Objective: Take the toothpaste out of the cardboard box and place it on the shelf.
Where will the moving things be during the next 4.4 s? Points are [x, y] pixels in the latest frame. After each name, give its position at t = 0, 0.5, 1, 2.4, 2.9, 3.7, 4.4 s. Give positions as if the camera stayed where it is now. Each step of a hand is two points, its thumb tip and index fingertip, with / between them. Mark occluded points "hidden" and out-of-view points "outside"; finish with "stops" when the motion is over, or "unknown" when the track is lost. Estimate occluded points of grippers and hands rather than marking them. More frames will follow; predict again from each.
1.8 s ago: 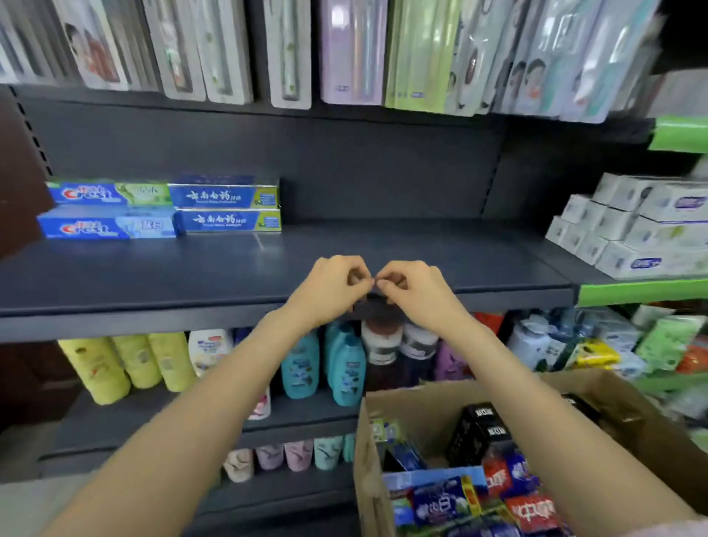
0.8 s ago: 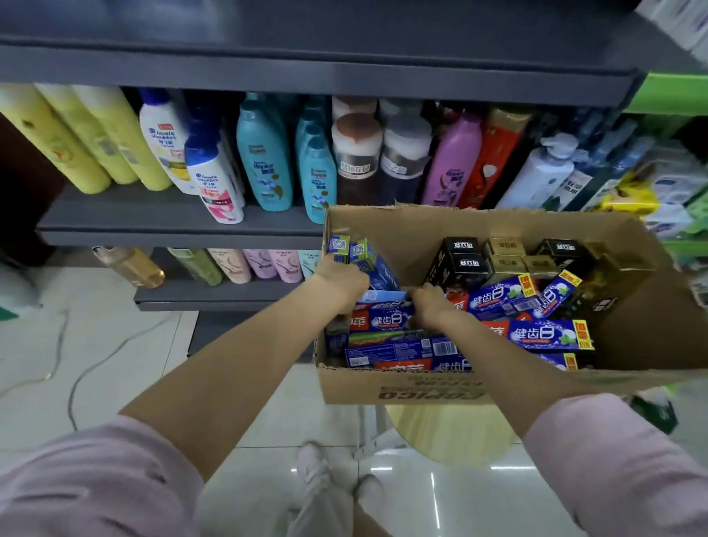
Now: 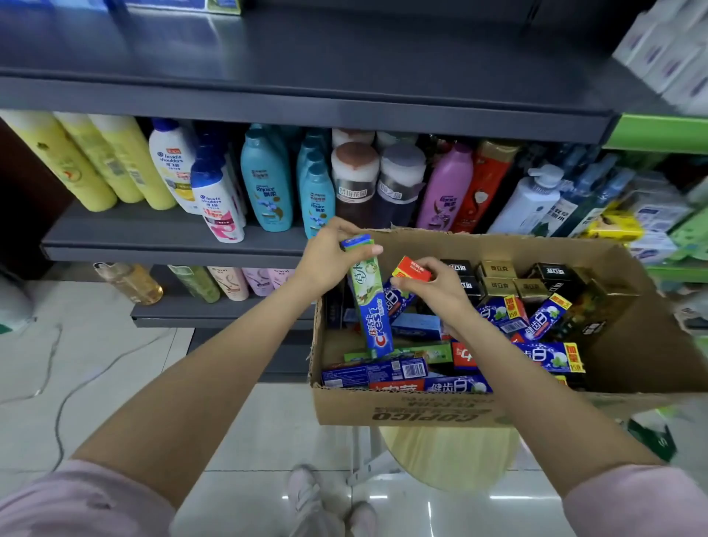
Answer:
green and blue Crest toothpaste box: [368, 297] [330, 204] outside outside outside stops
red and blue Zhonghua toothpaste box: [400, 290] [389, 247] [239, 98] outside outside outside outside
left hand: [381, 245]/[362, 232] [350, 98]/[335, 114] [155, 16]/outside outside outside outside outside
right hand: [390, 280]/[403, 271] [337, 203]/[362, 162] outside outside outside outside outside

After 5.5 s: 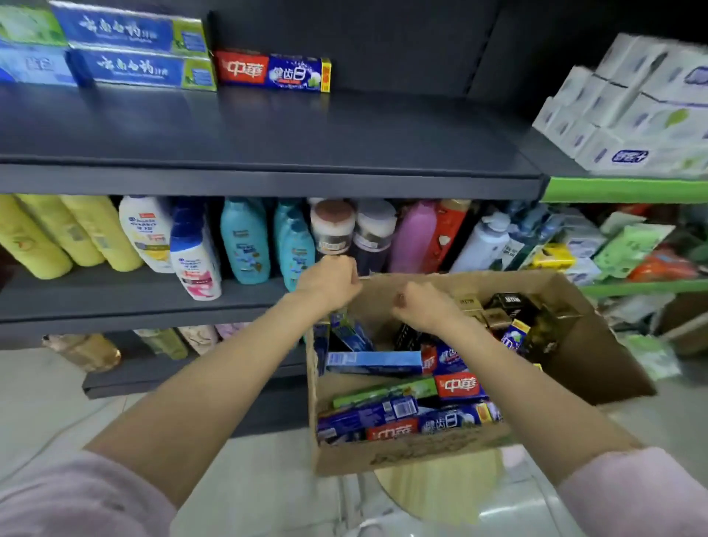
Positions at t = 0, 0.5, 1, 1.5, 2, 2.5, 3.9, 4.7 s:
dark blue Yunnan Baiyao toothpaste box: [352, 334] [364, 334] [367, 340] [376, 315] [335, 276] [106, 164] outside [33, 18]
light blue Crest toothpaste box: [374, 361] [379, 362] [397, 338] [405, 321] [389, 242] [141, 117] outside outside
left hand: [356, 281]/[353, 282] [342, 343]/[353, 313] [354, 326]/[358, 305] [385, 295]/[364, 274] [352, 188]/[349, 191] [75, 36]/[72, 59] outside outside
right hand: [394, 307]/[398, 304] [406, 359]/[402, 345] [391, 334]/[397, 320] [397, 284]/[403, 282] [360, 161]/[377, 161] [105, 82]/[102, 58] outside [50, 55]/outside

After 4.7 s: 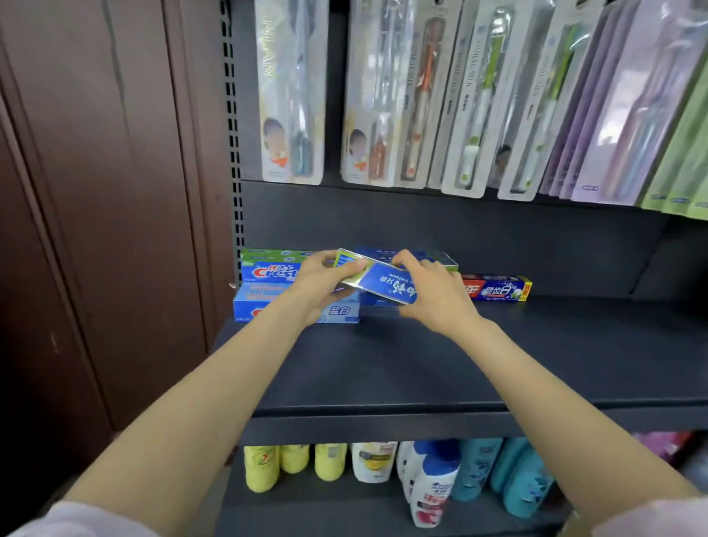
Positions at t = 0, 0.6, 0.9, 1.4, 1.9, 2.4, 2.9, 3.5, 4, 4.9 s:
dark blue Yunnan Baiyao toothpaste box: [382, 279] [419, 279] [428, 273] [412, 284] [404, 302] [407, 296] [409, 303] stops
green and blue Crest toothpaste box: outside outside outside outside outside outside outside outside outside [688, 526]
left hand: [363, 263]/[351, 259] [396, 248]/[372, 238] [436, 296]/[427, 280] [399, 286]/[392, 254] [353, 314]/[349, 284] [369, 306]/[364, 284] [516, 379]/[513, 378] outside outside outside/[701, 532]
right hand: [397, 306]/[395, 265] [415, 275]/[418, 270] [421, 257]/[430, 267] [419, 288]/[415, 265] [403, 298]/[397, 279] [403, 297]/[400, 275] [527, 378]/[529, 378] outside outside outside

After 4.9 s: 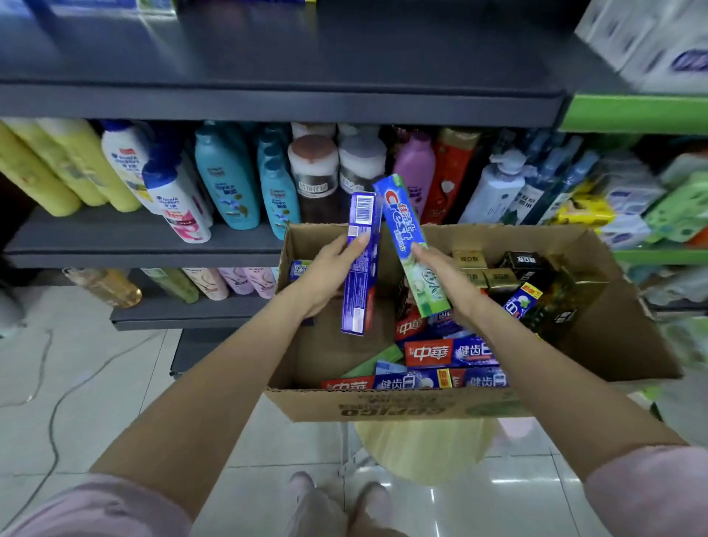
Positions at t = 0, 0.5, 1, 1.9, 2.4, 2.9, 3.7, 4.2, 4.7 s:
red and blue Zhonghua toothpaste box: [360, 264] [268, 144] outside outside outside outside outside outside outside
green and blue Crest toothpaste box: [412, 246] [336, 164] [147, 15] outside outside stops
left hand: [365, 235]/[372, 234] [303, 118]/[287, 118] outside outside outside outside outside outside outside
right hand: [405, 251]/[401, 258] [311, 141]/[319, 106] outside outside outside outside outside outside outside

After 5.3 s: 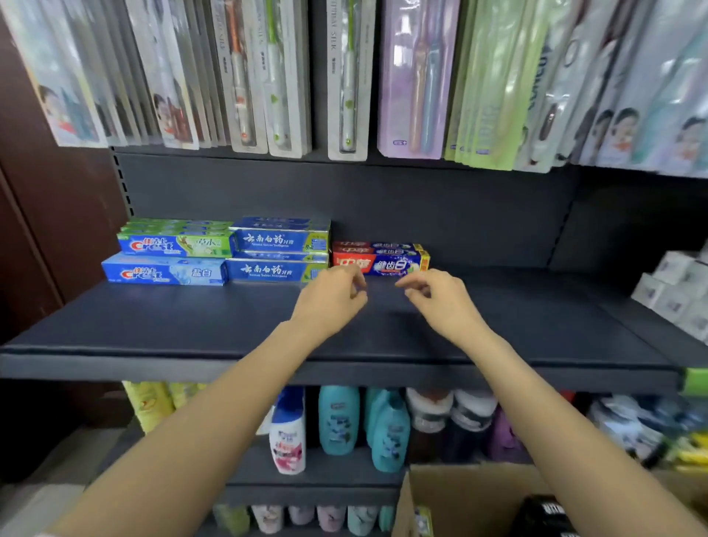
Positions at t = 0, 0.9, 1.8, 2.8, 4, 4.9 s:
red and blue Zhonghua toothpaste box: hidden outside outside outside [353, 317] [350, 249]
red and blue Zhonghua toothpaste box: hidden outside outside [701, 536] [405, 285] [386, 259]
left hand: [362, 291]/[362, 286] outside outside [603, 488]/[584, 480] [390, 234]/[366, 242] [373, 248]/[369, 221]
right hand: [412, 291]/[396, 285] outside outside [671, 500]/[651, 466] [396, 253]/[388, 234] [396, 263]/[396, 236]

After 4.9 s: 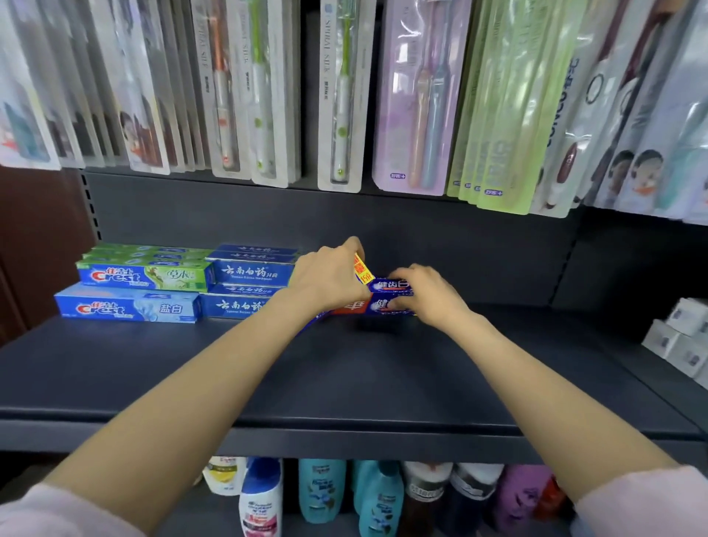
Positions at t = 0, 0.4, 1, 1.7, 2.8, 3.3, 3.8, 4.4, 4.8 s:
red and blue Zhonghua toothpaste box: [337, 290] [320, 293] [323, 316] [361, 282] [375, 266] [383, 274] stops
red and blue Zhonghua toothpaste box: [378, 297] [364, 309] [374, 312] stops
left hand: [364, 287]/[360, 256] [347, 290]/[345, 257] [371, 303]/[361, 233] [347, 304]/[349, 259] [386, 285]/[379, 267] [558, 476]/[540, 478] outside outside [631, 522]/[599, 491]
right hand: [388, 302]/[389, 271] [384, 308]/[389, 280] [364, 283]/[358, 282] [370, 287]/[369, 257] [418, 286]/[415, 269] [595, 487]/[578, 479] outside outside outside/[682, 514]

